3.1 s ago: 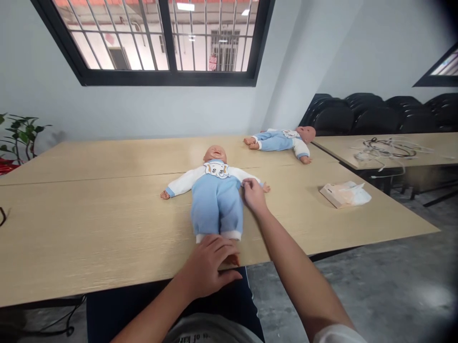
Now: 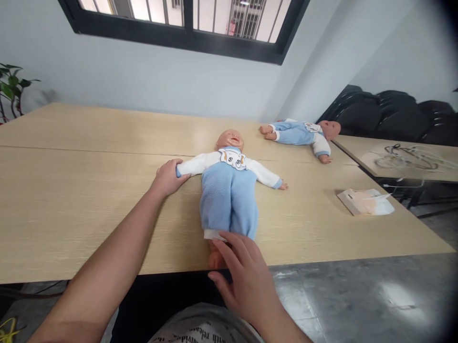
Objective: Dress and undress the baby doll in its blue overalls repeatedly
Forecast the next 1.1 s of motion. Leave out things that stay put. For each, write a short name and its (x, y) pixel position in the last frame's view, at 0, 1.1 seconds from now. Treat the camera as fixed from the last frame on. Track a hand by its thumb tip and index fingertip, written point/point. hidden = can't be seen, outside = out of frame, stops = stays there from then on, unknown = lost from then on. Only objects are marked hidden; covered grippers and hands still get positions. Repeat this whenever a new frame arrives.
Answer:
left hand: (190, 174)/(184, 162) (260, 213)/(261, 205)
right hand: (213, 269)/(213, 241) (229, 257)/(222, 252)

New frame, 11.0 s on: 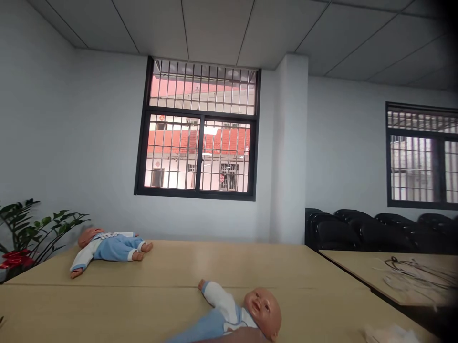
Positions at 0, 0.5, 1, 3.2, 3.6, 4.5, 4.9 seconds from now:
baby doll in white: (230, 324) (228, 325) (234, 332) (245, 324) (244, 322) (281, 319) (256, 310)
blue doll overalls: hidden (207, 336) outside (216, 327) (209, 331) outside outside
right hand: (252, 303)/(247, 300) (239, 298)/(235, 290) (241, 333)/(237, 341) (242, 274)/(243, 283) (247, 273)/(248, 282) (243, 305)/(249, 289) (236, 328)/(231, 302)

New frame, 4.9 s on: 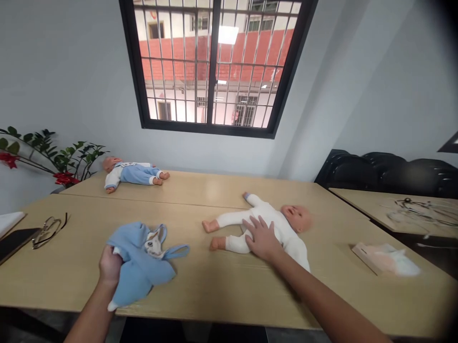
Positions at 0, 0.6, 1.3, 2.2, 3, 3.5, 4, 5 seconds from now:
baby doll in white: (266, 227) (240, 222) (241, 214) stops
blue doll overalls: (143, 260) (166, 238) (235, 181) (231, 253) (234, 242) (241, 241) (243, 238) (247, 249)
left hand: (127, 239)/(133, 236) (143, 208)/(147, 208) (209, 182)/(202, 169) (232, 220)/(228, 220) (221, 210)/(223, 216) (232, 229)/(232, 228) (231, 238)/(234, 236) (232, 266)/(240, 267)
right hand: (248, 236)/(244, 220) (238, 250)/(224, 229) (277, 197)/(274, 190) (233, 214)/(235, 215) (245, 211)/(237, 212) (245, 218)/(239, 214) (242, 218)/(237, 211) (243, 210)/(233, 218)

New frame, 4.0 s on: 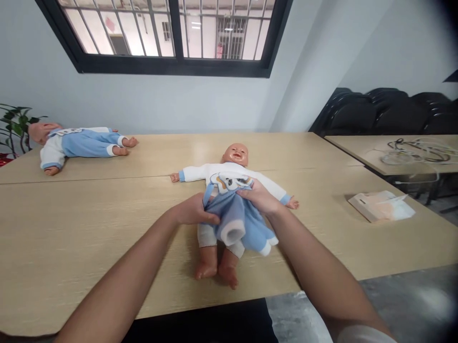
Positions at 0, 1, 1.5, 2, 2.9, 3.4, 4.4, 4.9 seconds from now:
baby doll in white: (230, 184) (230, 184) (233, 192) (236, 193) (244, 192) (244, 193) stops
blue doll overalls: (236, 214) (241, 229) (234, 259) (230, 255) (223, 247) (222, 249) (227, 255) (234, 265)
left hand: (220, 217)/(224, 210) (223, 253)/(234, 252) (229, 295)/(240, 270) unknown
right hand: (234, 190)/(226, 179) (235, 179)/(221, 189) (209, 223)/(205, 228) (217, 217)/(203, 210) (213, 212)/(217, 209) (211, 209)/(212, 209) (209, 220)/(205, 210) (233, 251)/(223, 238)

